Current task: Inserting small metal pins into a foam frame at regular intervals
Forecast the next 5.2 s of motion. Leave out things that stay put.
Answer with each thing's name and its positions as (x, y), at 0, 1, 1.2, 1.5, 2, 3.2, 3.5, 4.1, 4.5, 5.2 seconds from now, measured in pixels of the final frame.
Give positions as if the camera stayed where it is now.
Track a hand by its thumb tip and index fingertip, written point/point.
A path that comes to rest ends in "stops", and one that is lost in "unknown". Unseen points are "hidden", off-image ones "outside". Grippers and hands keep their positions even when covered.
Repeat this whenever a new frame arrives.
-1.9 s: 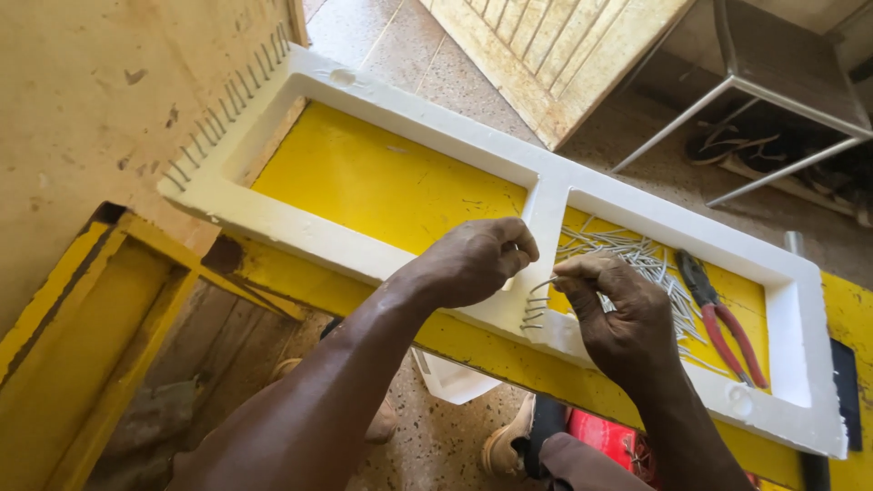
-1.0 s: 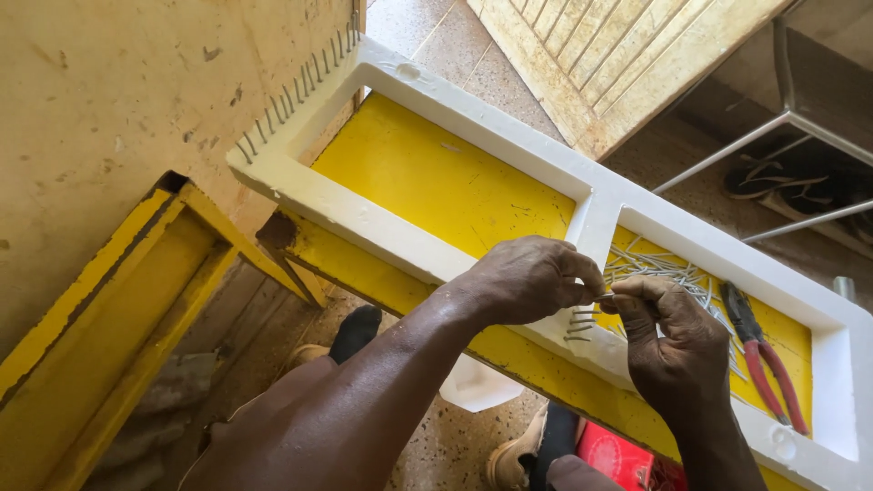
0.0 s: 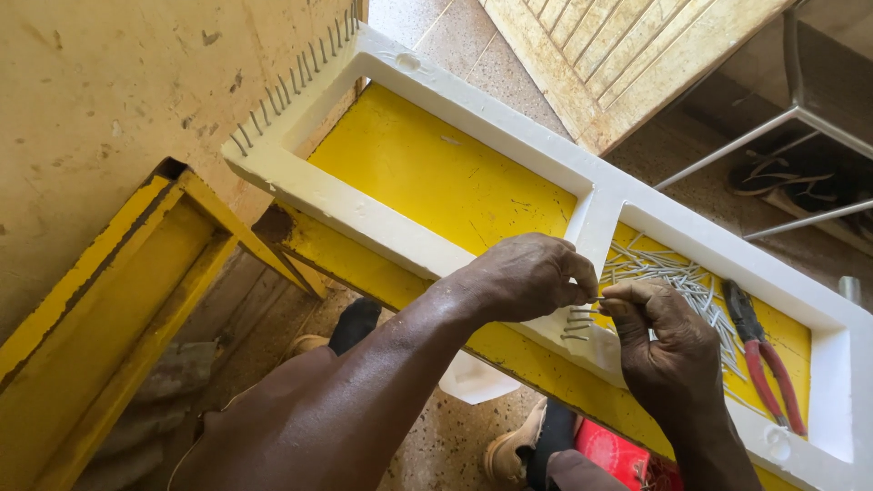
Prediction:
small metal pin: (595, 300) (582, 301) (581, 302) (578, 301) (577, 305) (559, 307) (558, 307) (558, 308) (555, 306) hidden
left hand: (584, 301)/(588, 303) (572, 283)/(573, 292) (569, 282)/(574, 292) (567, 282)/(571, 292) (566, 285)/(570, 287) (595, 253)/(545, 285) stops
right hand: (609, 307)/(612, 297) (596, 309)/(597, 303) (595, 310)/(598, 300) (591, 310)/(592, 297) (589, 314)/(587, 302) (570, 320)/(577, 310) (573, 318)/(573, 308) (569, 323)/(583, 315) (571, 315)/(571, 305) (577, 317)/(565, 301)

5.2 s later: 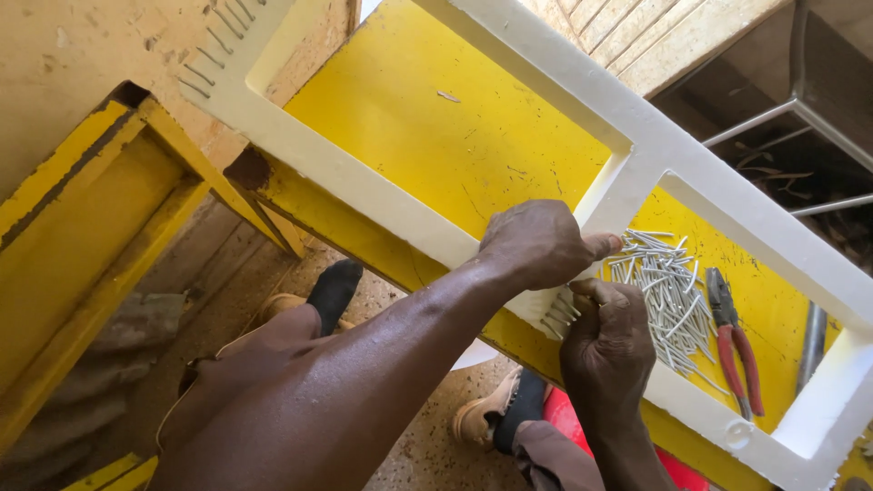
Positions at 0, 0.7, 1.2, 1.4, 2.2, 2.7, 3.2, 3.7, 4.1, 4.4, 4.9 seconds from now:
white foam frame: (611, 213) (612, 211) (612, 211) (610, 218) (609, 230) (624, 219) (614, 217) (620, 225) (625, 220) (629, 214) (631, 214)
left hand: (618, 242)/(555, 262) (618, 241)/(552, 261) (620, 257)/(551, 263) (617, 263)/(553, 264) (641, 349)/(562, 363) (555, 318)/(534, 292) (543, 333)/(507, 325) (548, 307)/(586, 257) (571, 292)/(590, 266) (596, 267)/(596, 262) (617, 254)/(613, 255)
right hand: (591, 305)/(581, 287) (579, 300)/(586, 290) (582, 298)/(588, 292) (592, 296)/(598, 288) (670, 253)/(676, 248) (676, 238)/(679, 240) (651, 248)/(656, 246) (637, 265)/(639, 257) (619, 270)/(616, 260) (627, 263)/(618, 255) (642, 258)/(634, 253)

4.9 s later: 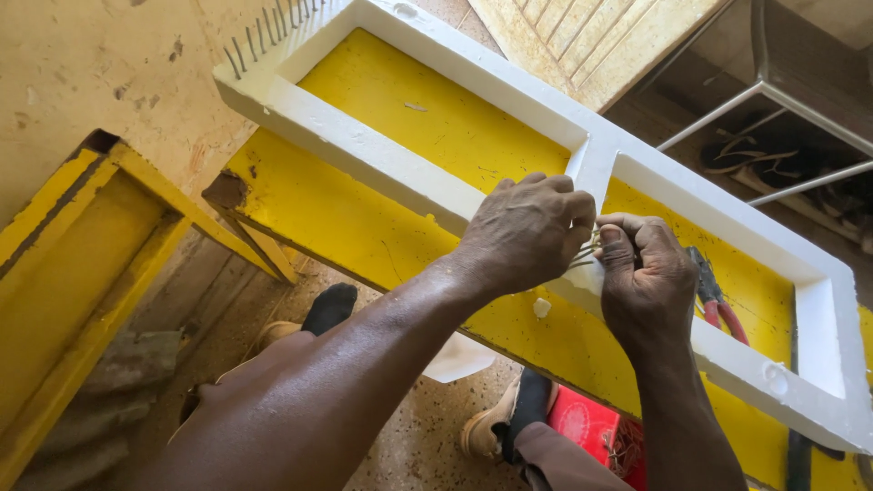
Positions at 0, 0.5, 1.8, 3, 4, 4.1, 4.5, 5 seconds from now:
white foam frame: (591, 185) (596, 183) (597, 193) (598, 185) (601, 185) (606, 183) (590, 190) (600, 204)
left hand: (583, 223)/(580, 227) (581, 222)/(577, 231) (584, 226)/(578, 231) (578, 226)/(575, 234) (579, 228)/(571, 232) (579, 226)/(573, 232) (577, 222)/(568, 230) (575, 244)/(563, 247)
right hand: (606, 224)/(599, 223) (606, 220)/(603, 222) (556, 344)/(575, 306) (459, 327)/(510, 289) (419, 330)/(460, 260) (418, 362)/(447, 271) (489, 341)/(490, 332) (580, 331)/(613, 296)

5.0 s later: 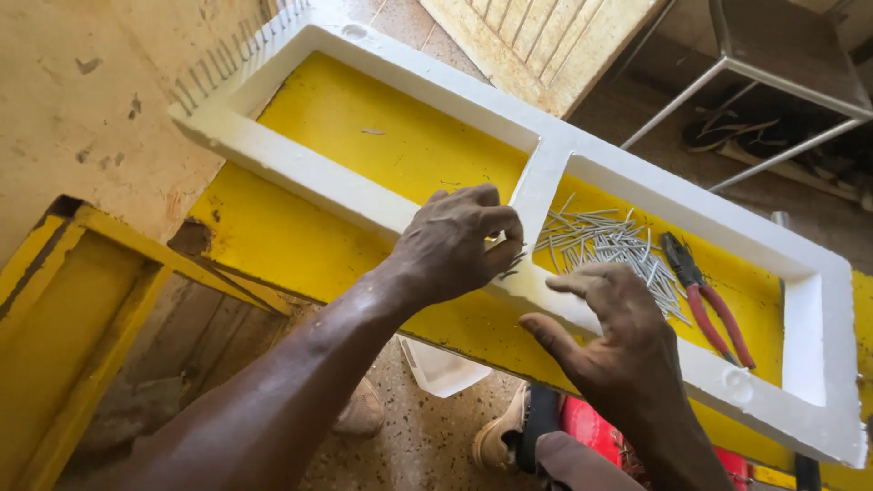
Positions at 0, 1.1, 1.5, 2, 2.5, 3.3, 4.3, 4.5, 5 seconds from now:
left hand: (517, 241)/(507, 245) (499, 267)/(504, 255) (505, 263)/(508, 254) (500, 265)/(505, 256) (503, 262)/(505, 256) (500, 255)/(500, 248) stops
right hand: (527, 327)/(555, 289) (523, 307)/(538, 278) (525, 309)/(537, 280) (524, 312)/(533, 276) (522, 310)/(529, 279) (528, 263)/(515, 247) (539, 262)/(527, 246) (569, 248)/(558, 241) (679, 262)/(665, 258)

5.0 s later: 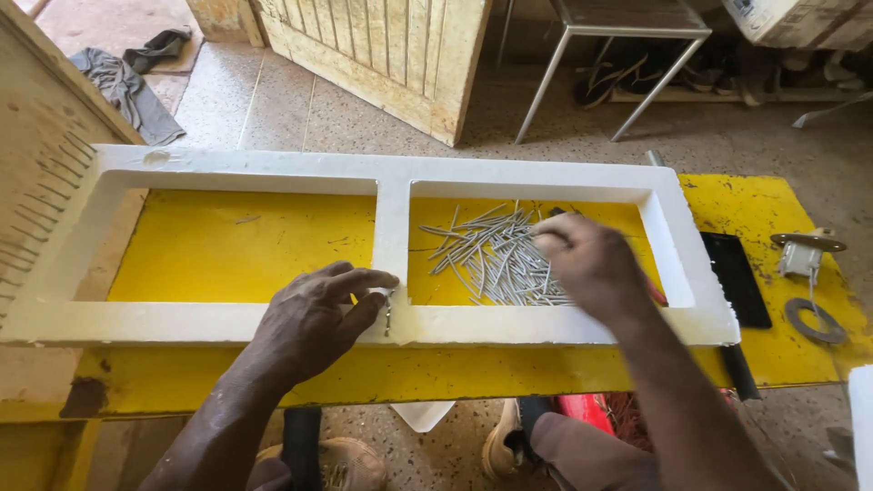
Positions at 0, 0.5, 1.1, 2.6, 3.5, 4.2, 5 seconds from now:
left hand: (374, 298)/(392, 285) (373, 299)/(388, 283) (373, 314)/(389, 302) (370, 355)/(379, 289) (377, 360)/(385, 292) (384, 359)/(370, 298) (364, 361)/(377, 288)
right hand: (541, 241)/(532, 239) (587, 273)/(596, 247) (497, 286)/(500, 285) (372, 412)/(402, 323) (435, 347)/(434, 334) (403, 300)/(391, 294) (429, 279)/(410, 267)

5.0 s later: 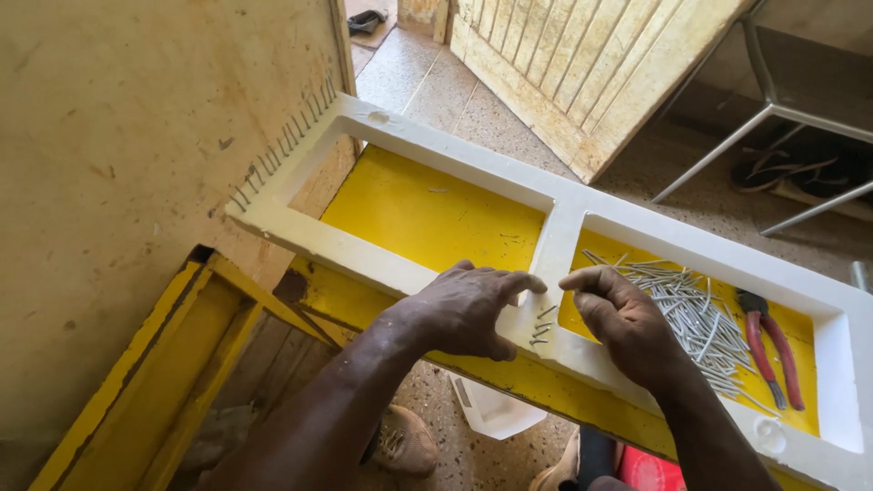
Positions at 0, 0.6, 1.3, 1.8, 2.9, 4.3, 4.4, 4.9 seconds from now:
left hand: (506, 351)/(535, 293) (498, 348)/(535, 276) (492, 351)/(532, 271) (493, 351)/(531, 278) (499, 359)/(525, 291) (518, 336)/(519, 314) (512, 348)/(520, 309) (519, 345)/(528, 304)
right hand: (582, 303)/(565, 286) (565, 311)/(550, 306) (560, 313)/(550, 300) (601, 285)/(576, 284) (553, 306)/(544, 292) (545, 325)/(534, 316) (545, 325)/(537, 321) (627, 287)/(624, 276)

